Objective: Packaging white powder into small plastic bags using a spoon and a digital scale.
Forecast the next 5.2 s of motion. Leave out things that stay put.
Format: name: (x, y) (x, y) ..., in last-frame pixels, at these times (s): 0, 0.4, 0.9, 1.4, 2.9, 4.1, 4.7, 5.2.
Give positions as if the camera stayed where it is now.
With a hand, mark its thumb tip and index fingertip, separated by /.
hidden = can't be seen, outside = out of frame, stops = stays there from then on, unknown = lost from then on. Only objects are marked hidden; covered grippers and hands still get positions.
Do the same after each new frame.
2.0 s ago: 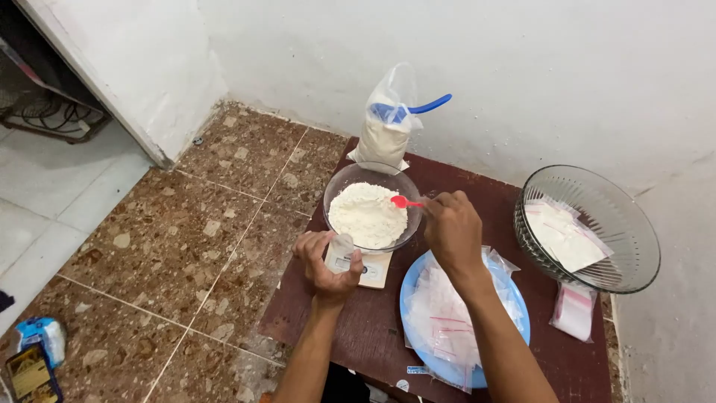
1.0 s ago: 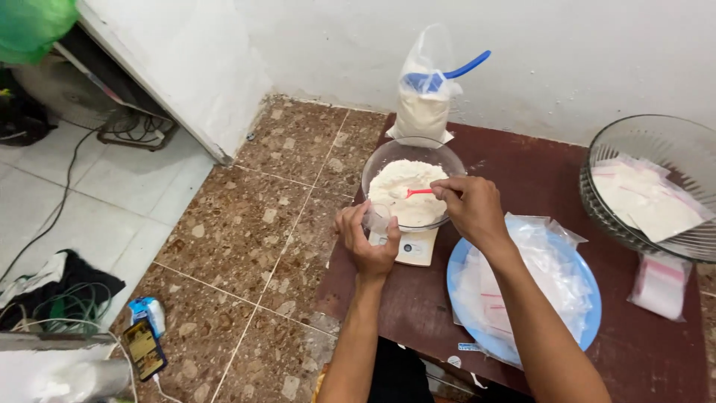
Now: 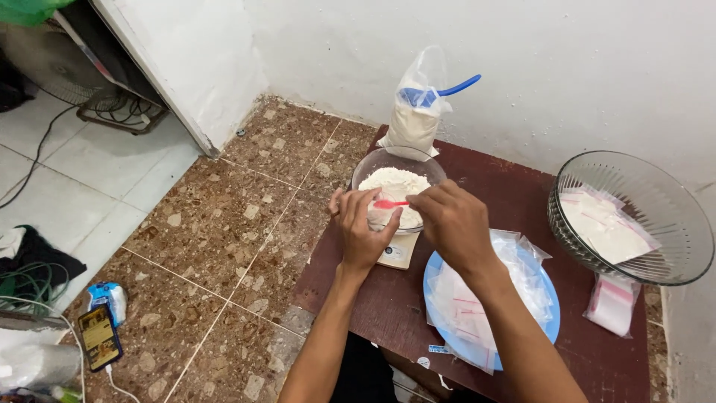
small red plastic spoon: (390, 204) (413, 205) (400, 208) (428, 187) (430, 197) stops
small clear zip bag: (380, 214) (355, 206) (352, 208) (379, 206) (416, 227) (499, 271) (513, 276) (521, 281)
left hand: (401, 209)/(380, 191) (371, 205)/(350, 190) (369, 208)/(346, 190) (397, 209)/(378, 188) (436, 232)/(420, 207) (493, 254)/(495, 259) (518, 268)/(516, 269) (519, 269)/(521, 268)
right hand: (415, 201)/(411, 203) (430, 206)/(430, 200) (417, 203)/(414, 199) (453, 187)/(450, 179) (439, 231)/(440, 217) (515, 271)/(518, 264) (528, 274)/(529, 271) (536, 275)/(535, 276)

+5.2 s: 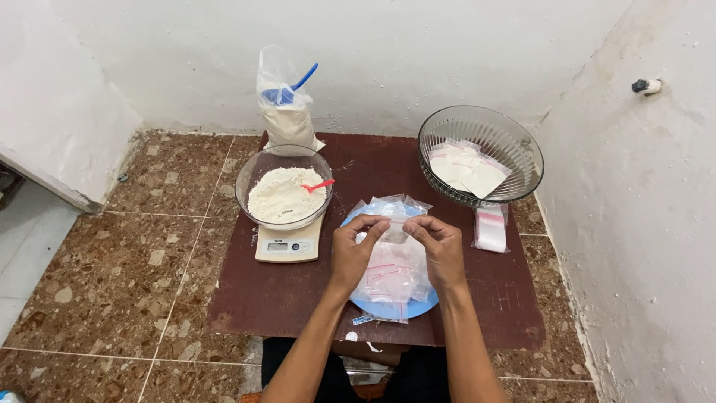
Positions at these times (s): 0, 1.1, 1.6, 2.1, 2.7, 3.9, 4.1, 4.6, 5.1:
small clear zip bag: (394, 232) (389, 224) (383, 220) (389, 220) (400, 216) (393, 211) (393, 212) (402, 214) (398, 219)
left hand: (387, 222)/(390, 221) (380, 222)/(386, 219) (378, 221)/(378, 215) (384, 220)/(389, 218) (397, 226)/(396, 218) (413, 218)/(405, 209) (413, 212)/(405, 204) (398, 203)/(403, 199) (394, 205)/(404, 201)
right hand: (405, 223)/(405, 224) (401, 208)/(403, 207) (392, 226)/(391, 226) (398, 227)/(398, 226) (410, 227)/(410, 224) (404, 227)/(402, 226) (401, 228)/(400, 230) (413, 221)/(413, 220) (389, 207)/(388, 203)

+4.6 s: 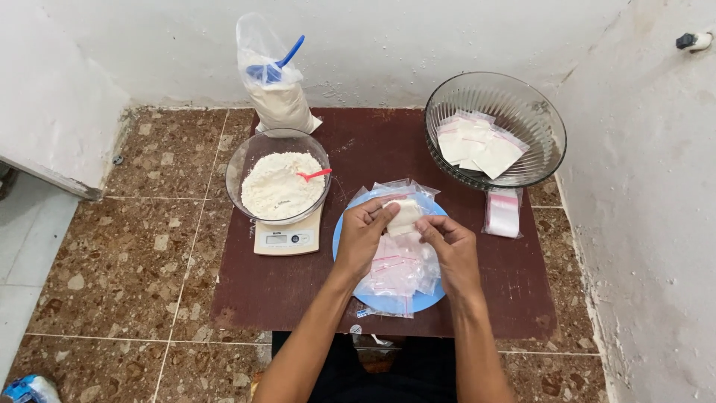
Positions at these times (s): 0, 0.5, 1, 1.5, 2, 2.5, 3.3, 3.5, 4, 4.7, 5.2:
small clear zip bag: (404, 216) (400, 223) (403, 224) (393, 218) (392, 218) (392, 214) (402, 210) (404, 209) (402, 210) (408, 221) (407, 200)
left hand: (399, 205)/(405, 199) (394, 207)/(406, 202) (399, 213)/(406, 211) (385, 204)/(395, 201) (390, 223)/(393, 213) (378, 222)/(386, 216) (389, 201)/(396, 190) (391, 201)/(397, 190) (381, 198)/(385, 184) (385, 202)/(389, 184) (399, 189)/(401, 168)
right hand: (416, 224)/(417, 220) (390, 210)/(388, 203) (414, 212)/(401, 212) (399, 223)/(393, 223) (405, 233)/(400, 229) (403, 232)/(404, 226) (409, 206)/(404, 202) (415, 201)/(402, 198) (467, 224)/(422, 191) (440, 213)/(423, 191) (397, 212)/(400, 197)

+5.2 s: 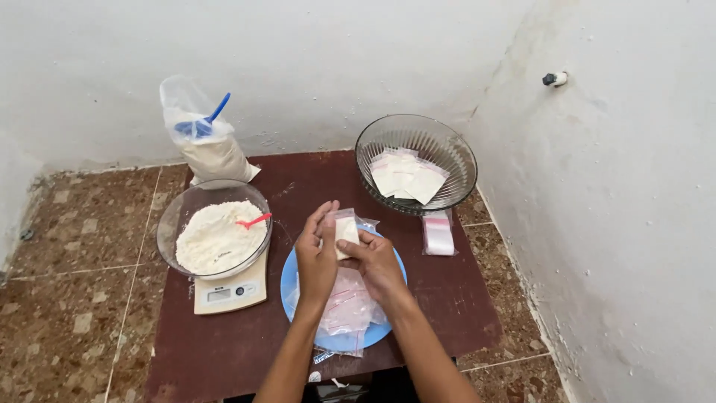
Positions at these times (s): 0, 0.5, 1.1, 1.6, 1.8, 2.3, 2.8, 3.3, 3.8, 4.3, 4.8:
small clear zip bag: (346, 232) (410, 169) (406, 175) (391, 178) stops
small clear zip bag: hidden hidden hidden hidden hidden (325, 300) (323, 285) (321, 270) stops
left hand: (331, 221)/(332, 202) (283, 255)/(287, 242) (286, 264)/(292, 252) (313, 276)/(315, 270) (307, 286)/(311, 271) (315, 294)/(316, 278) (310, 284)/(311, 279) (309, 264)/(299, 257) (316, 264)/(319, 259) stops
right hand: (336, 244)/(337, 230) (408, 173)/(409, 168) (420, 170)/(421, 171) (353, 266)/(347, 254) (333, 309)/(326, 281) (337, 293)/(339, 288) (340, 283)/(338, 277) (334, 275)/(341, 276) (317, 276)/(322, 271) (318, 266)/(319, 257) (317, 276)/(317, 260)

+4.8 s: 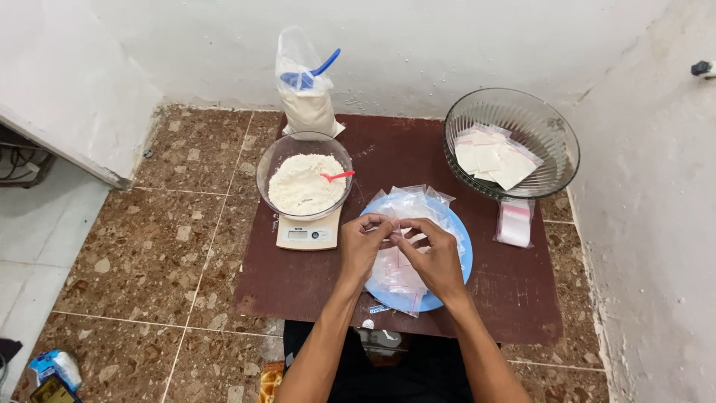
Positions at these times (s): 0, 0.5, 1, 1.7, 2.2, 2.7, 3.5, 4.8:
small clear zip bag: (397, 235) (399, 235) (396, 226) (400, 234) (398, 234) (403, 238) (402, 234) (369, 227)
left hand: (395, 225)/(394, 221) (404, 219)/(399, 218) (404, 217)/(402, 219) (406, 223)/(400, 229) (400, 222)/(400, 228) (403, 226)/(402, 232) (401, 228)/(395, 240) (380, 234)/(370, 206)
right hand: (396, 238)/(398, 223) (399, 232)/(397, 221) (402, 233)/(398, 219) (403, 233)/(400, 228) (402, 239)/(396, 222) (409, 231)/(405, 228) (410, 231)/(405, 227) (374, 231)/(375, 219)

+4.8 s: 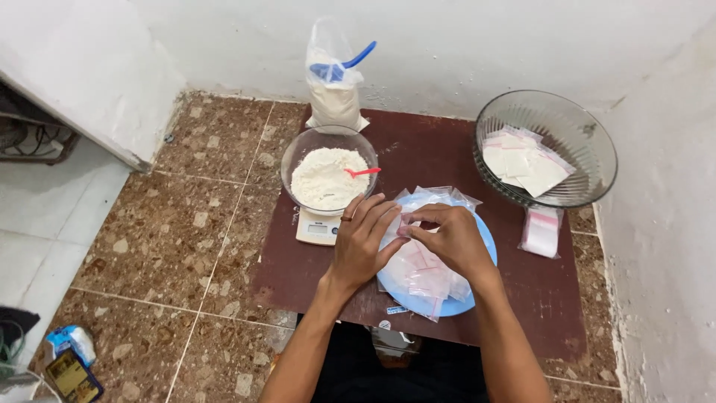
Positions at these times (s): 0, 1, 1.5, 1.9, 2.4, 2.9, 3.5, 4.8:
small red plastic spoon: (361, 172) (350, 172) (335, 181) (326, 183) (361, 152) (332, 146) (315, 183) (329, 151)
small clear zip bag: (398, 227) (295, 148) (284, 152) (283, 156) (315, 171) (300, 164) (275, 155) (305, 170)
left hand: (408, 236)/(402, 206) (310, 150)/(299, 139) (299, 154)/(286, 141) (299, 158)/(284, 143) (335, 175)/(320, 155) (315, 169)/(300, 149) (288, 162)/(274, 146) (321, 174)/(304, 155)
right hand: (403, 232)/(405, 219) (367, 171)/(368, 173) (355, 184)/(356, 184) (339, 181)/(335, 178) (375, 160)/(373, 153) (352, 146)/(349, 145) (324, 185)/(322, 183) (350, 150)/(346, 151)

